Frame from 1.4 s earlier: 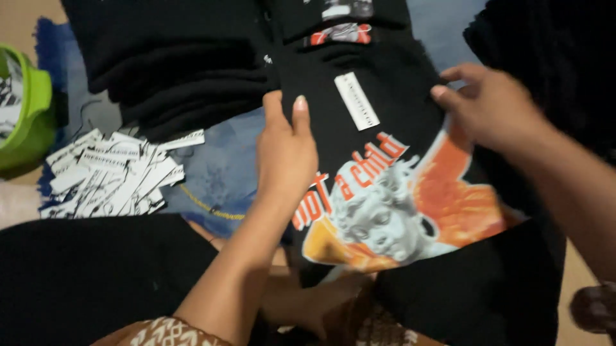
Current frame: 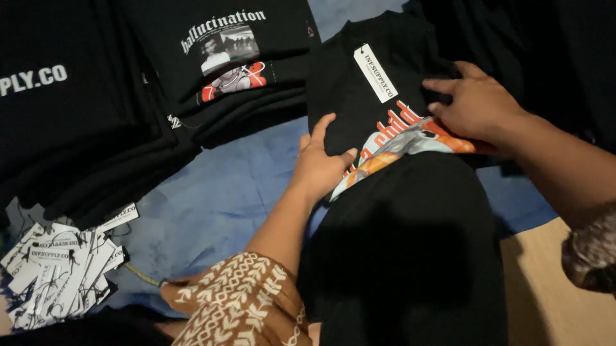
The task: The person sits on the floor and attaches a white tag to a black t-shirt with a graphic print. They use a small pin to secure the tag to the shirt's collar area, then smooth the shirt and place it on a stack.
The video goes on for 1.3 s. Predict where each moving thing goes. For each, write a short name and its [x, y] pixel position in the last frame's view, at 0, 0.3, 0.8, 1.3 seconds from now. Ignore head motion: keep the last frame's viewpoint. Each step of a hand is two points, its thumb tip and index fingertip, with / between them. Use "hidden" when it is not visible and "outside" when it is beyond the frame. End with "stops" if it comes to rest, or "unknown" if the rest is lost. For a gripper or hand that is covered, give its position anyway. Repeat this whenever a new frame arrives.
black t-shirt with orange cherub print and white tag: [390, 111] [394, 107] [396, 93] [382, 73]
left hand: [348, 157]/[331, 116] [347, 161]/[346, 142] [336, 151]/[330, 135] [197, 108]/[218, 128]
right hand: [435, 109]/[429, 86] [433, 104]/[436, 115] [511, 106]/[507, 105] [293, 89]/[296, 85]

